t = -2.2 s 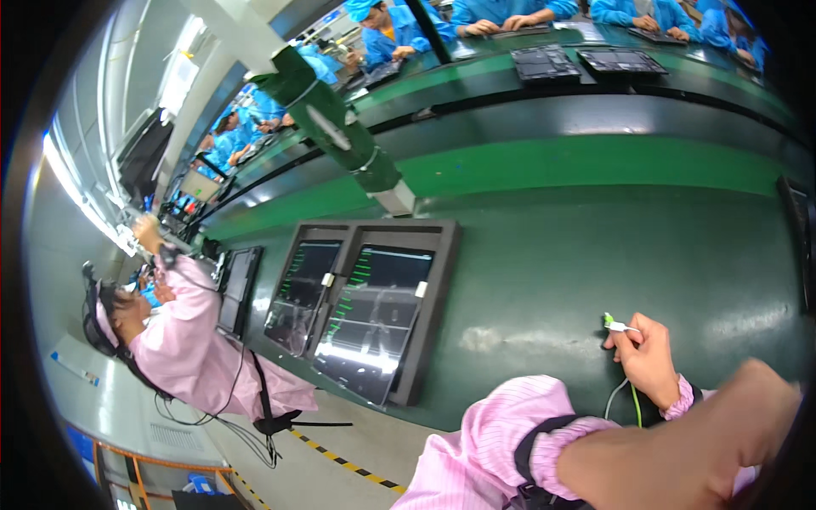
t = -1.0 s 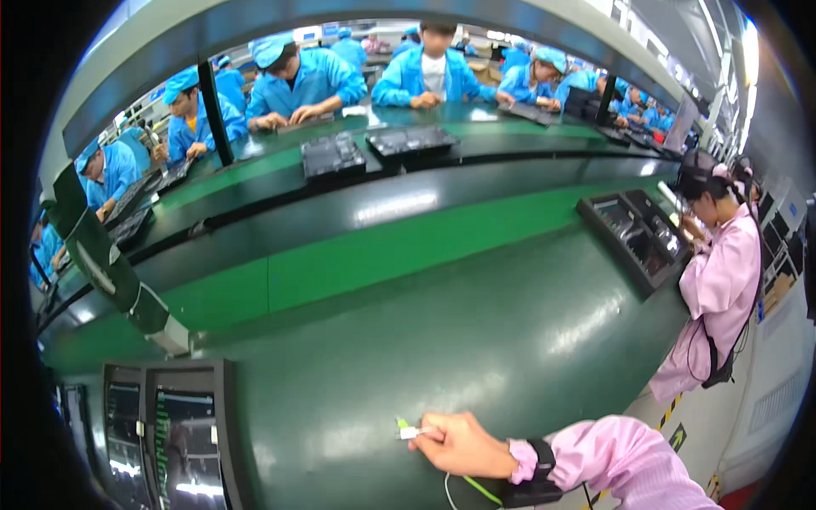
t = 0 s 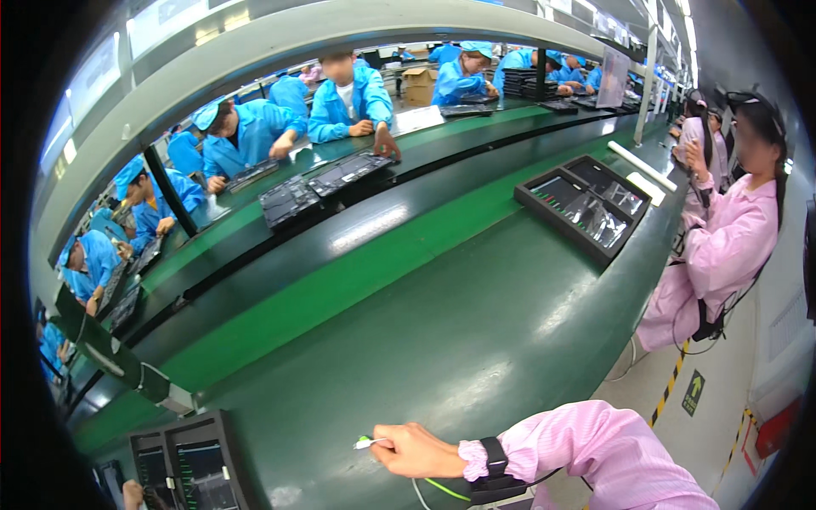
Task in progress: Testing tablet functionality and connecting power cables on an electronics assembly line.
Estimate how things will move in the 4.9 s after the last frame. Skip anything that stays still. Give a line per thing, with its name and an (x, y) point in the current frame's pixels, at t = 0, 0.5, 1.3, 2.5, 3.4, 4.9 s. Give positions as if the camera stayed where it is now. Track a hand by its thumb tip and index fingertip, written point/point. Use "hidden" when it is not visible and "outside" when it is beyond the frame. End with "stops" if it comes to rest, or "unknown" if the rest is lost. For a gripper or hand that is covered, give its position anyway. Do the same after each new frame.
white and green charging cables: (366, 442) (366, 428) (375, 436) (371, 436) (374, 433) (382, 388)
right hand: (375, 447)/(388, 447) (362, 440)/(388, 442) (372, 445)/(400, 444) (369, 445)/(398, 443) (372, 442)/(402, 440) (378, 399)/(402, 408)

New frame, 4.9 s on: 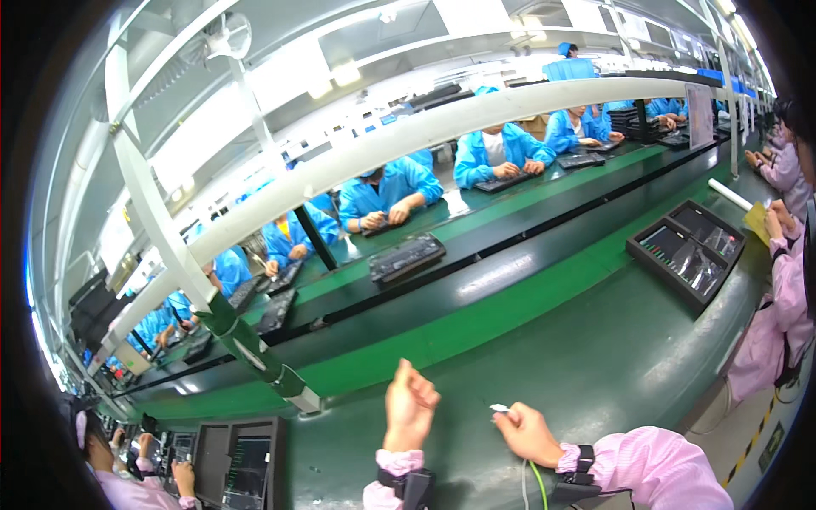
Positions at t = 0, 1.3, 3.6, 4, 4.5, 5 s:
white and green charging cables: (501, 409) (490, 423) (480, 434) stops
left hand: (403, 361)/(410, 385) (487, 419)/(487, 433) (483, 426)/(487, 435) stops
right hand: (496, 418)/(513, 429) (494, 431)/(496, 433) (489, 442)/(494, 440) stops

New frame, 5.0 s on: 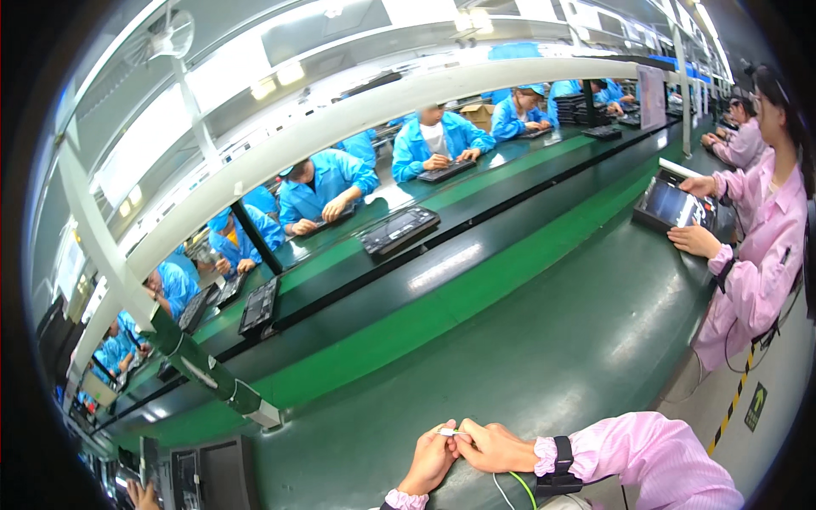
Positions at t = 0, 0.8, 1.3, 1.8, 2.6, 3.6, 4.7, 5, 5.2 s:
left hand: (449, 423)/(454, 435) (453, 419)/(458, 433) (455, 425)/(462, 430) (456, 420)/(462, 433) (454, 422)/(461, 431) (451, 424)/(458, 431) (452, 423)/(459, 432) (452, 423)/(459, 432) (456, 423)/(469, 423)

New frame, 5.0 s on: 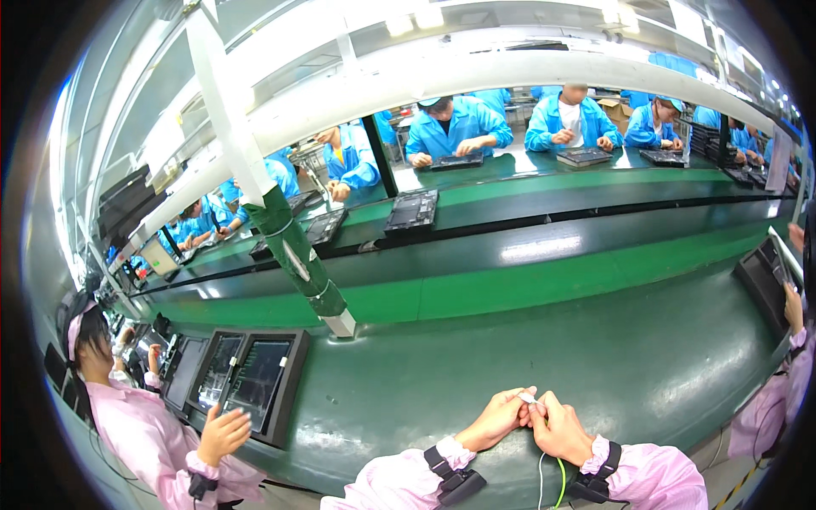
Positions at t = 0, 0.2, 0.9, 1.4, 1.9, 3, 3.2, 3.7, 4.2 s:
left hand: (527, 392)/(530, 403) (530, 393)/(542, 398) (544, 383)/(551, 399) (543, 381)/(548, 400) (542, 382)/(546, 401) (531, 393)/(537, 400) stops

